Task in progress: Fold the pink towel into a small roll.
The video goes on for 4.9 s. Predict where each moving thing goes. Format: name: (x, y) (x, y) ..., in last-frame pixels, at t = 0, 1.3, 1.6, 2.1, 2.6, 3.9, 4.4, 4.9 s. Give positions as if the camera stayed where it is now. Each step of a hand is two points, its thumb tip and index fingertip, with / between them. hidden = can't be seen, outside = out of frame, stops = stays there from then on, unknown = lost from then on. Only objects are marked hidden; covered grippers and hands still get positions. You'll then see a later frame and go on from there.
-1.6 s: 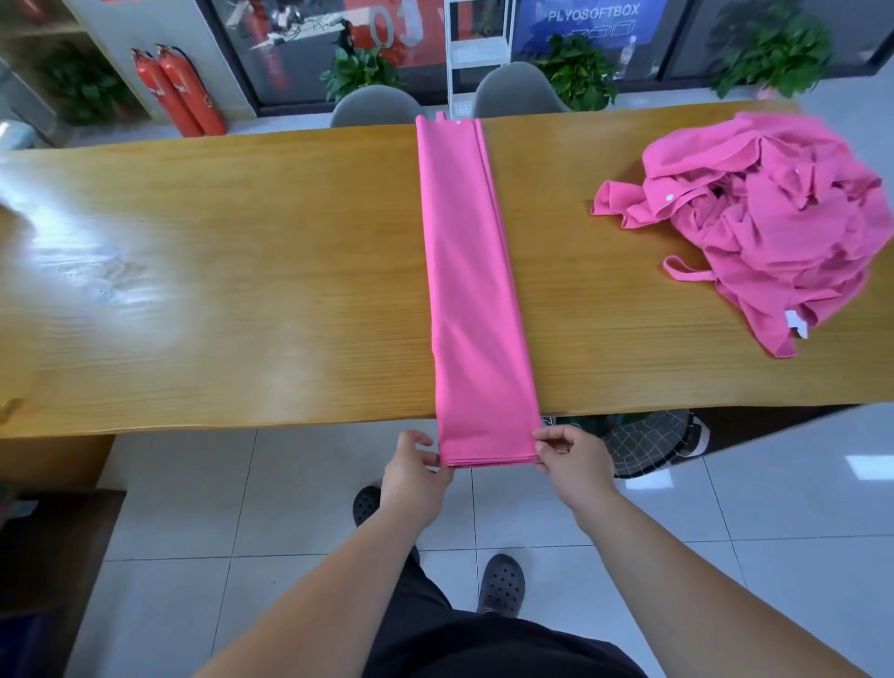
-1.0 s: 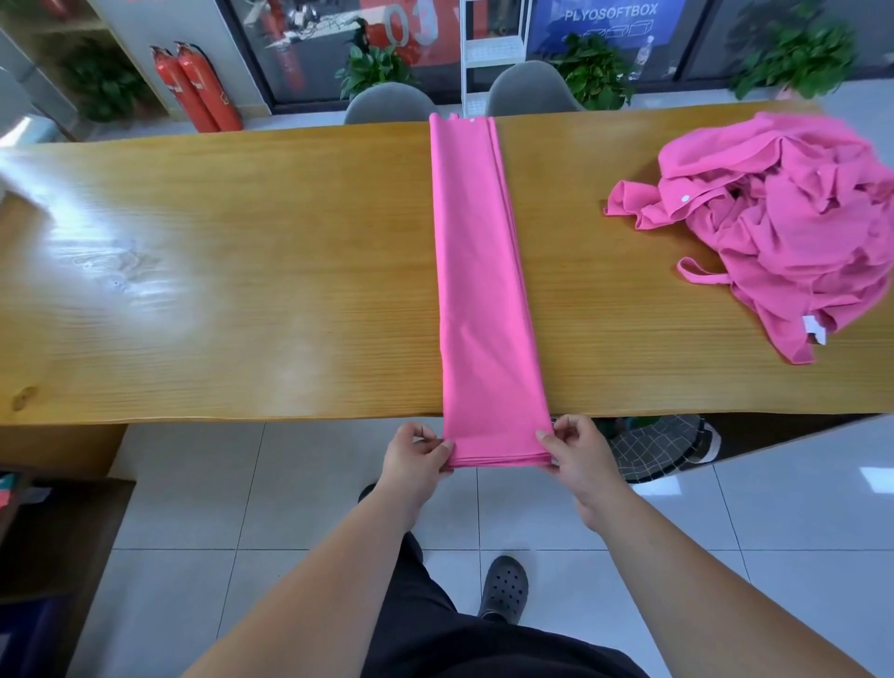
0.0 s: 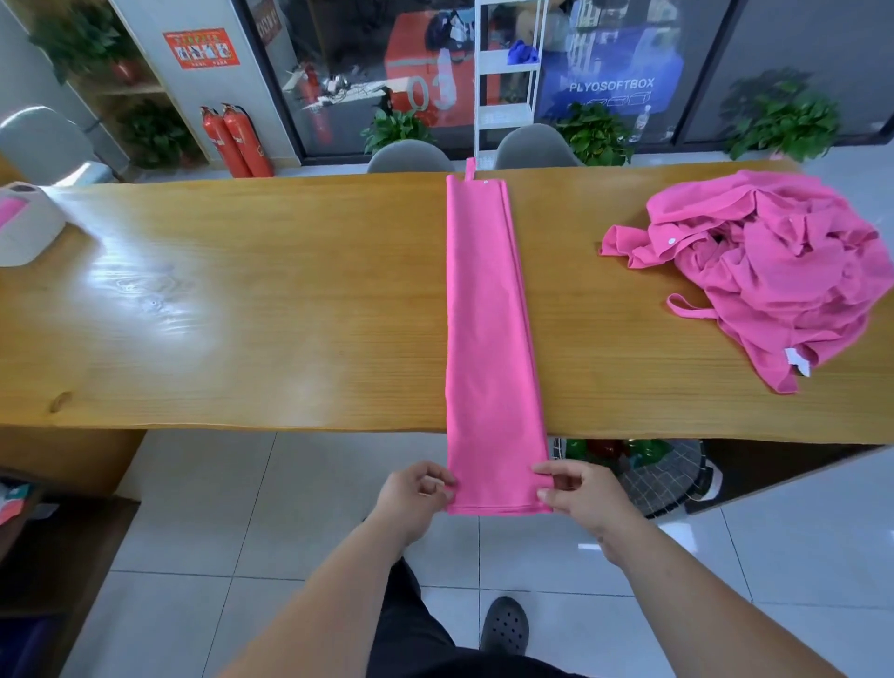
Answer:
pink towel: (489, 343) (491, 349) (489, 339) (488, 341) (489, 325) (490, 303) (492, 279) (481, 296)
left hand: (447, 500)/(452, 491) (467, 427)/(465, 415) (463, 405)/(463, 405) (462, 311)/(463, 314) (453, 268)/(453, 247) (464, 242)/(455, 246) (463, 211)/(462, 213) (436, 258)/(432, 244)
right hand: (537, 503)/(531, 474) (502, 426)/(505, 396) (497, 407)/(503, 393) (508, 319)/(507, 321) (506, 257)/(515, 250) (507, 243)/(515, 238) (515, 206)/(523, 204) (486, 258)/(486, 245)

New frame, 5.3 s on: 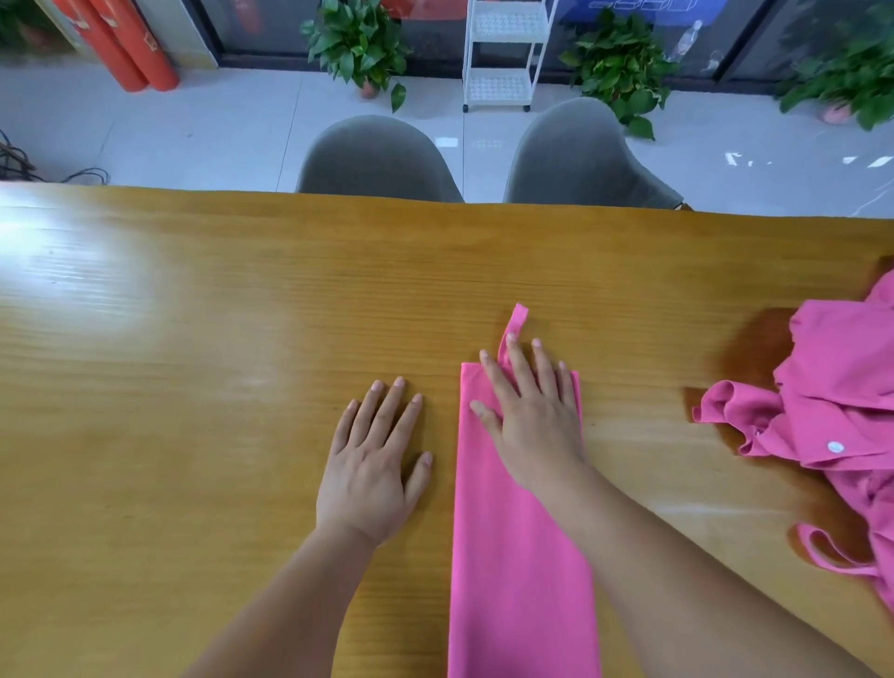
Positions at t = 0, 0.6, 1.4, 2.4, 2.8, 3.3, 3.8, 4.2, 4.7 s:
pink towel: (517, 531) (512, 502) (515, 474) (514, 438) (513, 436) (509, 439) (507, 463) (511, 483) (529, 534)
left hand: (423, 451)/(410, 397) (428, 454)/(409, 397) (429, 454)/(411, 398) (427, 454)/(410, 398) (428, 453)/(410, 397) (427, 450)/(411, 398) (508, 613)/(491, 522) outside/(483, 634) outside
right hand: (479, 398)/(493, 350) (461, 388)/(486, 337) (460, 452)/(489, 394) (459, 454)/(485, 395) (463, 486)/(492, 427) (485, 519)/(506, 457) (522, 620)/(546, 539) outside/(552, 632) outside

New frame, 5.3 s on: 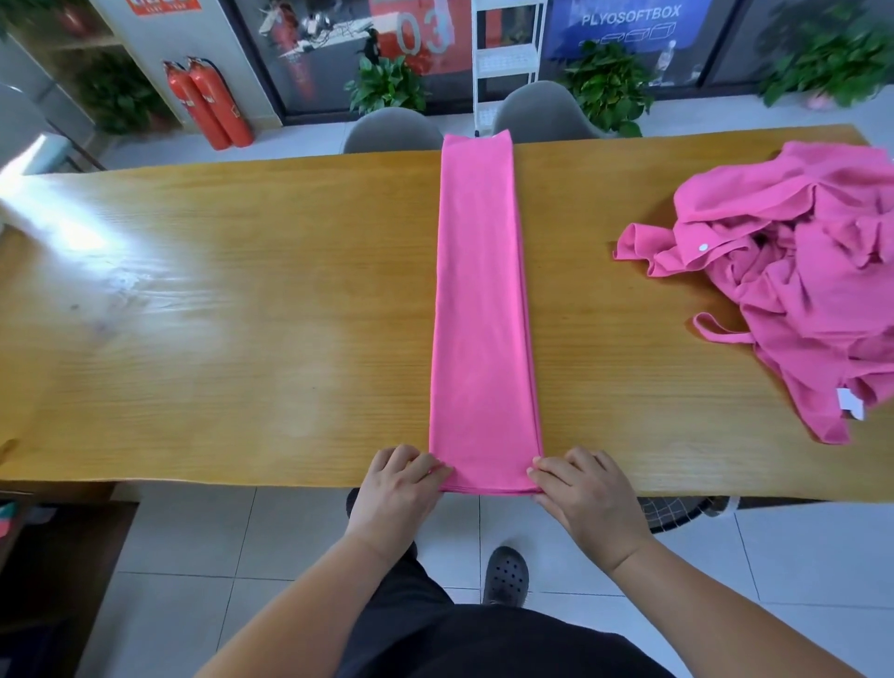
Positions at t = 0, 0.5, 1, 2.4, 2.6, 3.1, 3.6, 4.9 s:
pink towel: (482, 310) (481, 303) (478, 304) (478, 295) (478, 292) (477, 296) (476, 294) (476, 302)
left hand: (433, 484)/(445, 471) (444, 448)/(431, 443) (427, 458)/(441, 450) (438, 456)/(433, 416) (436, 433)/(428, 396) (439, 418)/(423, 404) (439, 448)/(434, 411) (438, 417)/(425, 402)
right hand: (540, 494)/(537, 472) (533, 447)/(539, 448) (548, 469)/(530, 447) (533, 451)/(527, 418) (536, 434)/(530, 405) (532, 413)/(541, 405) (536, 441)/(526, 408) (533, 413)/(532, 394)

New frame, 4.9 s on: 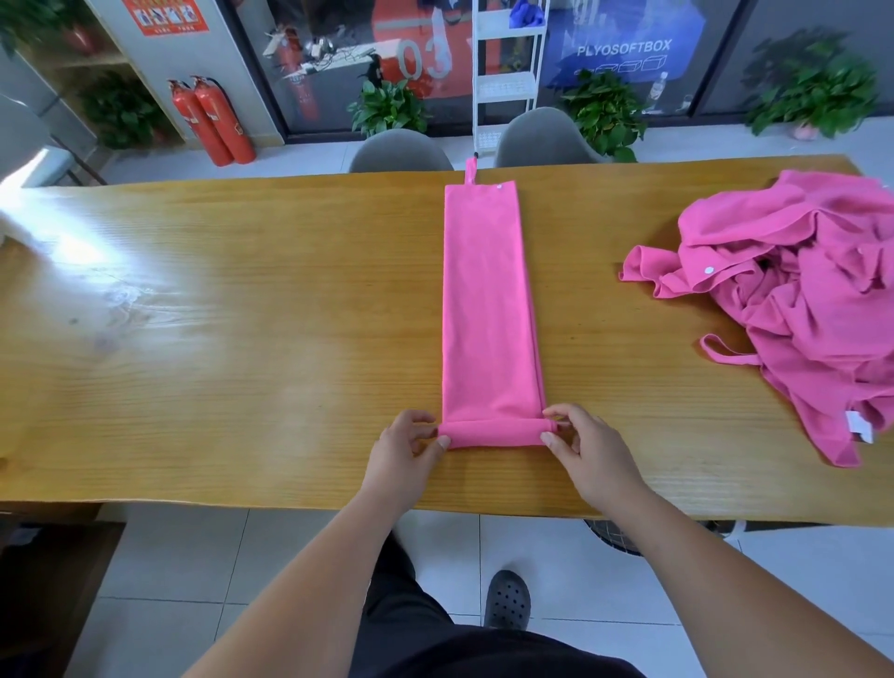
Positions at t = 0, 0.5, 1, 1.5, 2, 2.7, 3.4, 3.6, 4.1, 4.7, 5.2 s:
pink towel: (487, 322) (486, 326) (486, 322) (487, 339) (486, 331) (490, 345) (493, 365) (493, 357) (493, 350) (499, 372) (497, 365)
left hand: (449, 438)/(436, 422) (437, 430)/(452, 427) (445, 430)/(439, 410) (442, 419)/(448, 415) (445, 436)/(448, 404) (443, 415)/(453, 409) (450, 434)/(445, 421) (450, 404)/(446, 387) (452, 417)/(451, 379) (451, 394)/(457, 391) (452, 408)/(459, 390)
right hand: (545, 434)/(544, 414) (551, 434)/(537, 424) (542, 426)/(541, 399) (539, 415)/(533, 413) (539, 429)/(530, 395) (551, 419)/(537, 409) (546, 436)/(542, 416) (544, 406)/(541, 386) (537, 418)/(531, 381) (543, 396)/(539, 393) (539, 407)/(534, 378)

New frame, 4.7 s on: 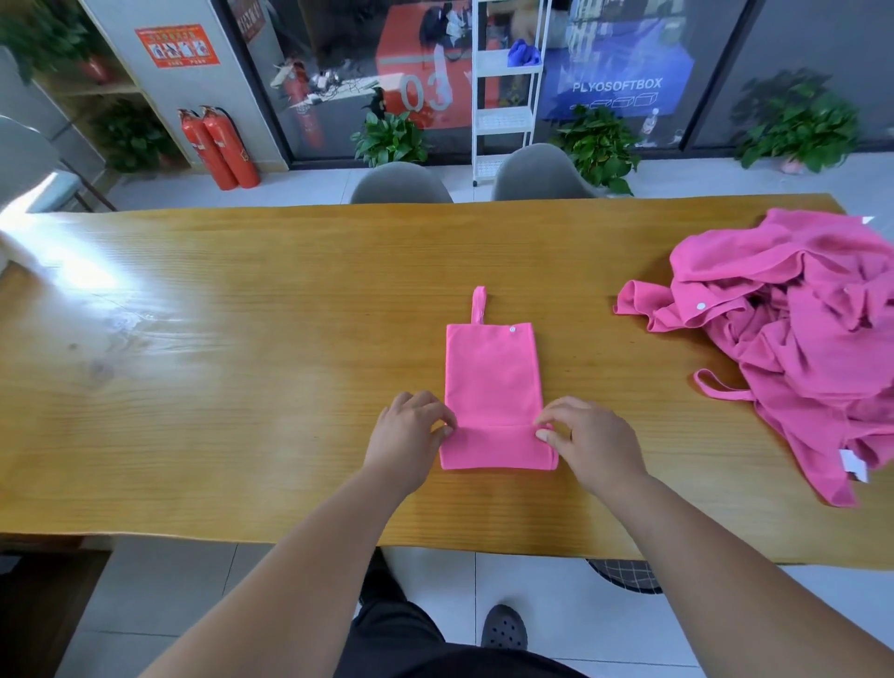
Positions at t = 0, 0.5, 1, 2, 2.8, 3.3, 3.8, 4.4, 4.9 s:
pink towel: (494, 405) (493, 398) (495, 412) (491, 426) (481, 445) (484, 428) (461, 424) stops
left hand: (447, 426)/(452, 424) (448, 441)/(454, 423) (450, 440)/(451, 420) (445, 422)/(450, 412) (451, 427)/(440, 421) (460, 421)/(418, 418) (461, 425)/(443, 380) (468, 430)/(442, 382) (470, 420)/(450, 408)
right hand: (538, 431)/(535, 427) (534, 441)/(529, 412) (532, 450)/(528, 415) (533, 426)/(526, 419) (516, 443)/(507, 421) (500, 430)/(512, 410) (472, 465)/(469, 442) (510, 445)/(513, 436) (509, 421)/(506, 410)

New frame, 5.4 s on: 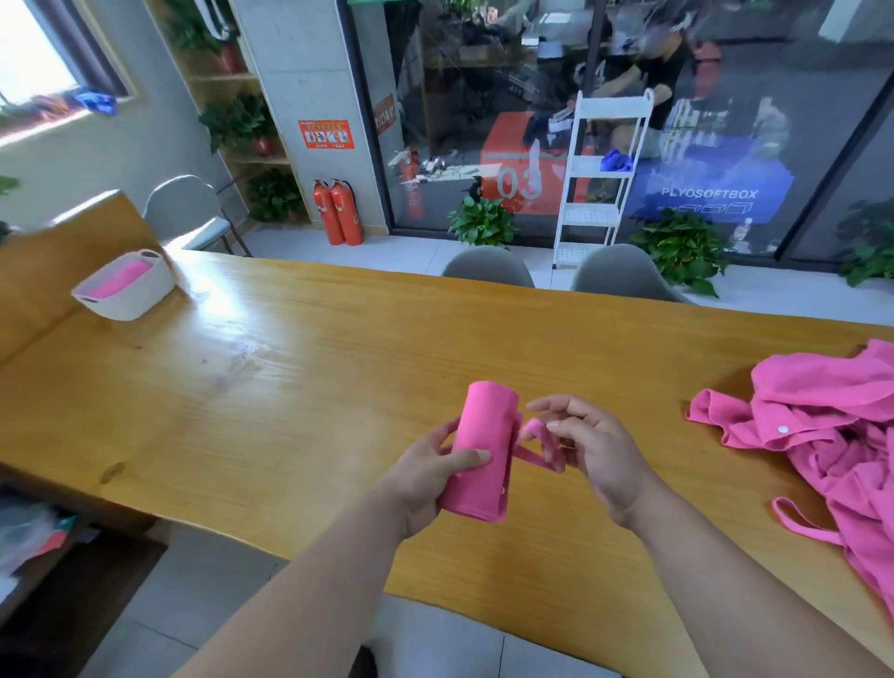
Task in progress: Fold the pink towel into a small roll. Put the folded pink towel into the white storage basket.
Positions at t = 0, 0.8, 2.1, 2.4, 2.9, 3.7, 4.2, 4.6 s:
pink towel: (483, 450) (332, 453) (68, 484) (3, 478) outside (18, 350) (50, 299) (55, 266)
left hand: (494, 462)/(469, 429) (314, 499)/(339, 419) (71, 493)/(52, 463) (3, 486)/outside outside (10, 339)/(17, 325) (42, 294)/(60, 284) (47, 266)/(70, 257)
right hand: (554, 427)/(531, 414) (370, 387)/(338, 373) (102, 462)/(96, 447) (87, 452)/(87, 427) outside (13, 362)/(36, 320) (32, 310)/(68, 274) (30, 272)/(73, 245)

